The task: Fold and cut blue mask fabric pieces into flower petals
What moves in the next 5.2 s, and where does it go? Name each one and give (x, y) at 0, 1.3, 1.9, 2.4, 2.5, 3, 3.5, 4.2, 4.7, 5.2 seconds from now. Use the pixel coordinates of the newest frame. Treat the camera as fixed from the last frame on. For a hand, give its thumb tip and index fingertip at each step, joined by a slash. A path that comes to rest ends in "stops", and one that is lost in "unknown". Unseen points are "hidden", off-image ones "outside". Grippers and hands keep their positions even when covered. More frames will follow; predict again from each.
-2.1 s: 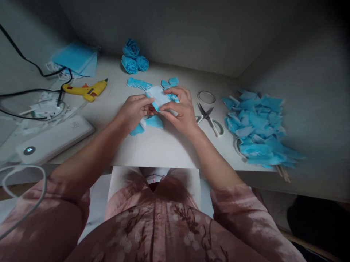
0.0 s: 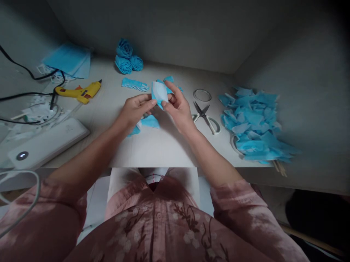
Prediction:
blue and white mask fabric piece: (160, 93) (162, 113) (159, 112) (156, 108) (156, 108) (157, 106) (161, 104) (162, 103) stops
left hand: (158, 100)/(157, 101) (156, 110)/(153, 118) (158, 103)/(152, 113) (152, 100)/(148, 111) (152, 99)/(147, 109) (152, 100)/(147, 112) (155, 104)/(154, 110) (158, 107)/(155, 112) (151, 105)/(154, 99) (160, 106)/(159, 108)
right hand: (159, 99)/(161, 83) (159, 104)/(160, 106) (164, 105)/(156, 106) (167, 100)/(161, 83) (170, 92)/(170, 78) (156, 103)/(164, 110) (162, 99)/(167, 106) (161, 99)/(167, 107) (164, 95)/(170, 103) (162, 98)/(168, 107)

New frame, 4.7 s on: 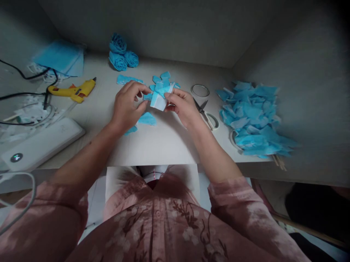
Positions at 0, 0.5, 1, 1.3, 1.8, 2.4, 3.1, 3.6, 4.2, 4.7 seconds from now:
left hand: (147, 102)/(150, 96) (156, 103)/(155, 105) (159, 109)/(157, 106) (160, 112)/(156, 92) (158, 105)/(154, 85) (155, 105)/(153, 84) (158, 105)/(155, 86) (156, 101)/(152, 81) (152, 102)/(149, 104) (150, 95)/(151, 98)
right hand: (160, 91)/(166, 100) (158, 95)/(165, 103) (156, 100)/(163, 106) (154, 101)/(162, 106) (153, 101)/(161, 108) (152, 103)/(159, 108) (153, 102)/(162, 110) (153, 102)/(162, 107) (156, 103)/(165, 107) (156, 101)/(166, 106)

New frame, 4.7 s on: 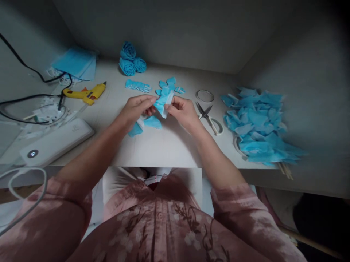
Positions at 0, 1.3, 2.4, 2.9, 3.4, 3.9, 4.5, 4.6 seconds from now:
blue and white mask fabric piece: (164, 104) (156, 100) (159, 99) (161, 100) (160, 100) (162, 107) stops
left hand: (157, 99)/(158, 102) (155, 101)/(148, 107) (158, 104)/(151, 108) (159, 106)/(153, 108) (160, 108)/(156, 108) (162, 112)/(156, 113) stops
right hand: (163, 105)/(171, 110) (163, 109)/(155, 98) (160, 102)/(163, 98) (161, 105)/(162, 105) (160, 104)/(163, 108) (160, 102)/(162, 102) (163, 100)/(162, 101) (166, 97)/(164, 98)

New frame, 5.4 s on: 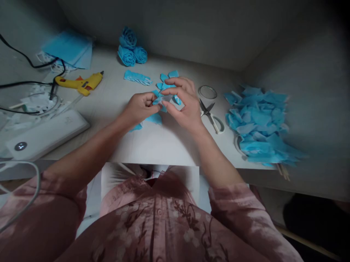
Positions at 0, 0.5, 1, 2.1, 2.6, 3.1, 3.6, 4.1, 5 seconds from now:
blue and white mask fabric piece: (160, 102) (160, 100) (158, 91) (162, 92) (160, 96) (165, 87) (163, 96) (166, 109) (165, 108)
left hand: (160, 108)/(155, 107) (161, 107)/(157, 106) (161, 98)/(152, 101) (153, 88)/(151, 95) (157, 95)/(150, 94) (163, 101)/(159, 101) (159, 106)/(155, 104) (163, 117)/(161, 114) (161, 115)/(160, 112)
right hand: (163, 101)/(160, 95) (166, 102)/(161, 101) (161, 97)/(163, 87) (162, 96)/(170, 103) (159, 100)/(166, 105) (165, 92)/(169, 99) (175, 91)/(174, 78) (166, 102)/(165, 101) (164, 97)/(166, 94)

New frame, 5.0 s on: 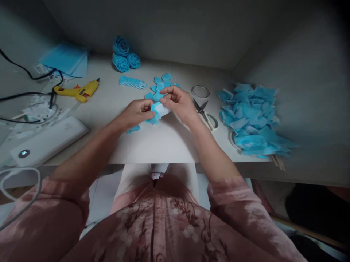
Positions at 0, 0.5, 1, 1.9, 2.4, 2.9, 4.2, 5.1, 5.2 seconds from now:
blue and white mask fabric piece: (160, 109) (159, 108) (157, 105) (158, 90) (158, 92) (157, 103) (159, 111) stops
left hand: (156, 116)/(155, 113) (157, 113)/(152, 111) (155, 110)/(151, 109) (155, 101)/(150, 103) (154, 100)/(151, 106) (154, 108)/(149, 111) (157, 108)/(151, 114) (153, 105)/(143, 113) (153, 106)/(144, 114)
right hand: (157, 99)/(159, 96) (159, 97)/(156, 90) (162, 94)/(160, 78) (153, 97)/(165, 105) (153, 98)/(165, 106) (159, 100)/(161, 81) (157, 102)/(158, 103) (160, 97)/(157, 90) (158, 99)/(157, 95)

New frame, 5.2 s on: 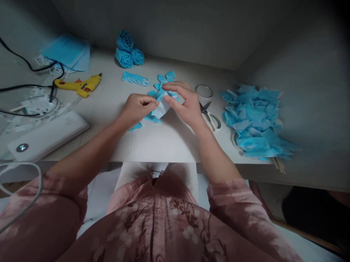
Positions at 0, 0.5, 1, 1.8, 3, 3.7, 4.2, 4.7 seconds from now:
blue and white mask fabric piece: (161, 106) (162, 106) (163, 106) (161, 108) (159, 98) (162, 94) (166, 92) (168, 91)
right hand: (162, 96)/(161, 92) (168, 91)/(162, 89) (168, 92)/(165, 86) (162, 98)/(162, 98) (165, 88)/(162, 97) (163, 94)/(170, 101) (167, 90)/(174, 98) (170, 88)/(178, 97)

